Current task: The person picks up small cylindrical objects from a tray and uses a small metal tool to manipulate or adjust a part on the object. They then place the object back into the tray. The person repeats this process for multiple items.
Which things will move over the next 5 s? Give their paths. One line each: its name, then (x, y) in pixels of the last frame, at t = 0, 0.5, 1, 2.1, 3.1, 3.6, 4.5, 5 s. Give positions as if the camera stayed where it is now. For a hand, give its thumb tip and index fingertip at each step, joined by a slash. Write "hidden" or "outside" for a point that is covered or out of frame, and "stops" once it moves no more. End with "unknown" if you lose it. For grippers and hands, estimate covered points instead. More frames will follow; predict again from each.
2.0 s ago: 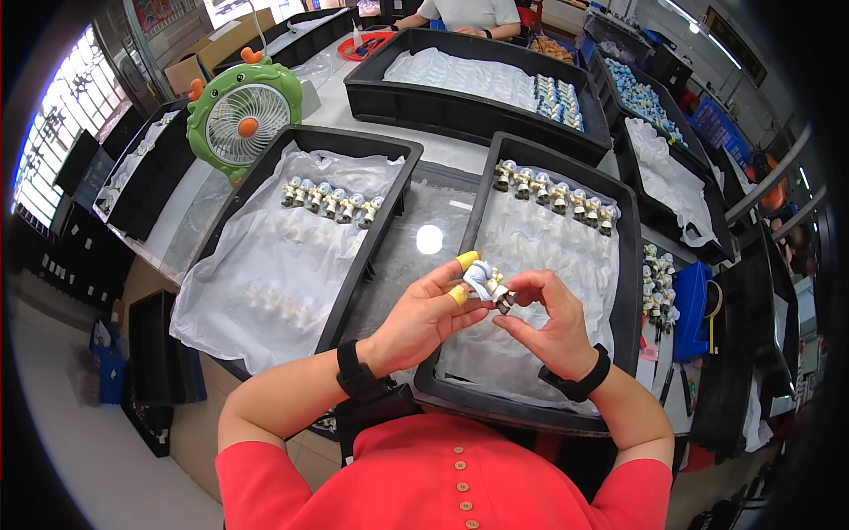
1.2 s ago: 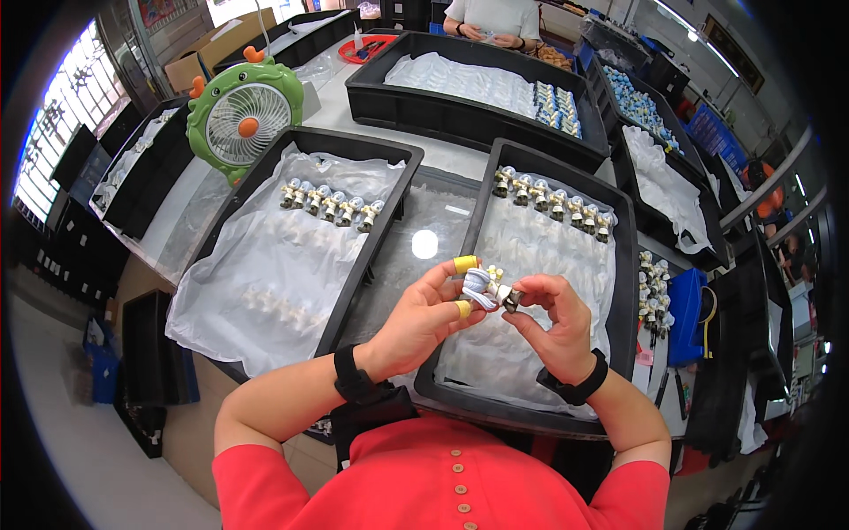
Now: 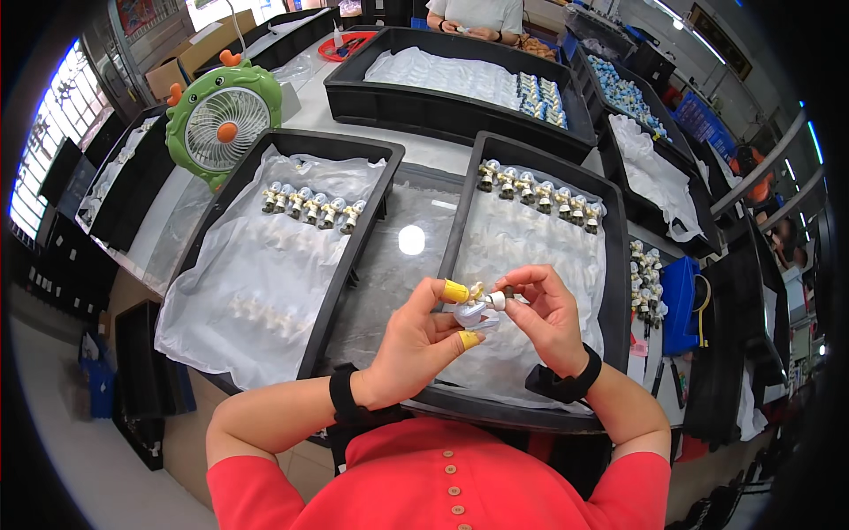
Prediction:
white-haired figurine: (483, 303) (483, 304) (480, 301) (473, 319) stops
black-handled metal tool: (678, 382) (678, 382) (678, 382) hidden (539, 319) (508, 328) stops
right hand: (508, 305)/(508, 280) (518, 289)/(512, 275) (512, 294)/(506, 283) (664, 364)/(667, 365) (554, 333)/(537, 301) (528, 340)/(504, 312) (526, 341)/(503, 318) (526, 342)/(504, 319)

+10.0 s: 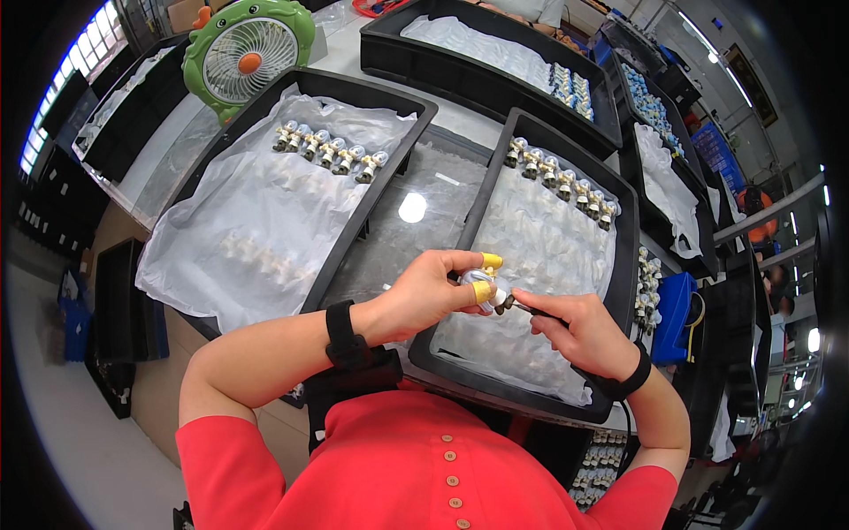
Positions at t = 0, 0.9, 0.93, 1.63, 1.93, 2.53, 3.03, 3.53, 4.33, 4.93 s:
white-haired figurine: (488, 290) (501, 301) (504, 302) (505, 312) (498, 303) (496, 271) (502, 274) (400, 123) hidden hidden
black-handled metal tool: (536, 313) (680, 300) (683, 309) (679, 374) (675, 400) (675, 400) (675, 400) hidden hidden hidden
left hand: (492, 287)/(497, 266) (498, 306)/(510, 268) (499, 308)/(511, 267) (493, 324)/(521, 266) (489, 311)/(524, 252) (488, 283)/(494, 233) (491, 280)/(502, 239) (401, 137)/(413, 111) (271, 130)/(273, 124) (270, 133)/(279, 120)
right hand: (541, 324)/(518, 291) (661, 287)/(652, 302) (663, 301)/(655, 312) (635, 354)/(641, 334) (523, 331)/(524, 293) (494, 304)/(519, 275) (497, 308)/(514, 256) (524, 293)/(536, 249) (520, 299)/(519, 274) (513, 305)/(511, 280)

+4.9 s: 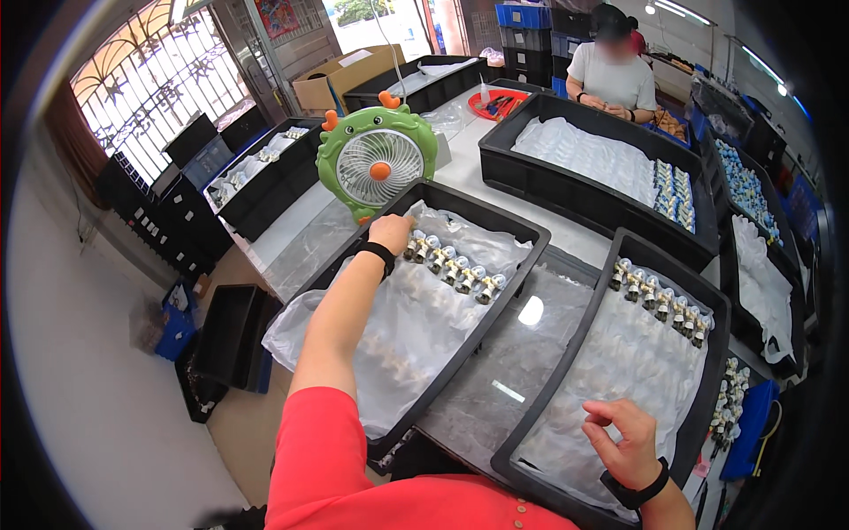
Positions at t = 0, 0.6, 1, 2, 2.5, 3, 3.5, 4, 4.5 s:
white-haired figurine: hidden hidden hidden hidden (405, 223) (484, 342) (525, 397) (594, 417) (601, 416)
left hand: (400, 236)/(409, 225) (411, 248)/(417, 230) (398, 243)/(398, 239) (409, 240)/(412, 216) (407, 237)/(404, 211) (472, 362)/(489, 322) (497, 398)/(513, 369) (501, 295)/(493, 290) (494, 292)/(491, 289)

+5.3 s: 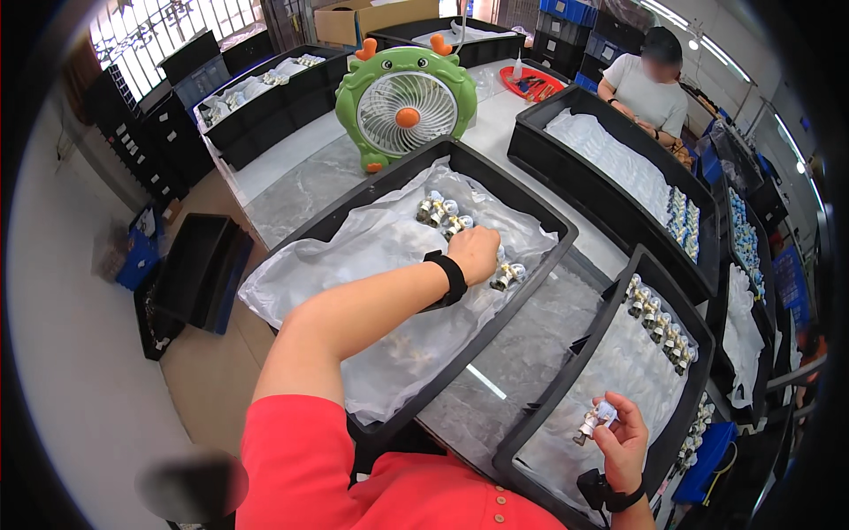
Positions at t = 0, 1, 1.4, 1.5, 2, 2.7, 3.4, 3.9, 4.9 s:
white-haired figurine: (596, 421) (592, 422) (591, 421) (591, 420) (590, 420) (589, 422) (588, 419) (579, 406) (430, 180)
left hand: (489, 261)/(484, 250) (473, 248)/(473, 236) (451, 230)/(452, 222) (450, 230)/(453, 220) (445, 210)/(450, 198) (441, 215)/(442, 205) (432, 210)/(435, 195) (552, 382)/(566, 341) (432, 191)/(429, 174)
right hand: (597, 432)/(608, 395) (591, 431)/(604, 396) (590, 432)/(602, 396) (590, 432)/(602, 396) (589, 431)/(602, 396) (588, 431)/(600, 395) (587, 430)/(598, 394) (570, 426)/(595, 383) (604, 424)/(614, 403)

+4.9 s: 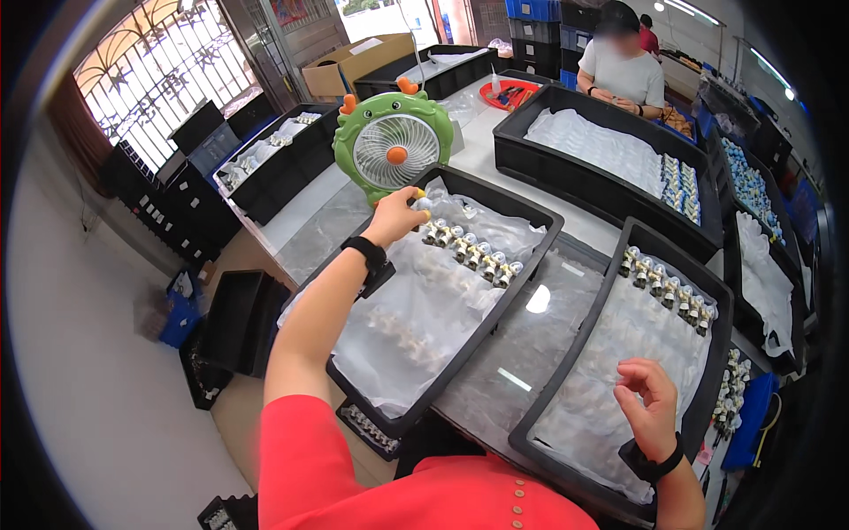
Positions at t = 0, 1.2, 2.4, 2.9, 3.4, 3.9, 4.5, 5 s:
white-haired figurine: (422, 205) (408, 219) (418, 227) stops
white-haired figurine: (629, 261) (629, 261) (633, 266) (626, 295) (595, 371) (591, 364) stops
left hand: (427, 215)/(423, 201) (412, 223)/(411, 209) (564, 390)/(576, 387) (562, 367)/(577, 352) (585, 371)/(595, 348) (582, 372)/(586, 341) (578, 363)/(594, 339) (575, 358)/(592, 340)
right hand: (617, 394)/(622, 370) (614, 390)/(614, 374) (628, 282)/(635, 248) (619, 325)/(643, 270) (584, 401)/(624, 329) (576, 402)/(615, 328) (578, 401)/(623, 327) (578, 400)/(616, 328)

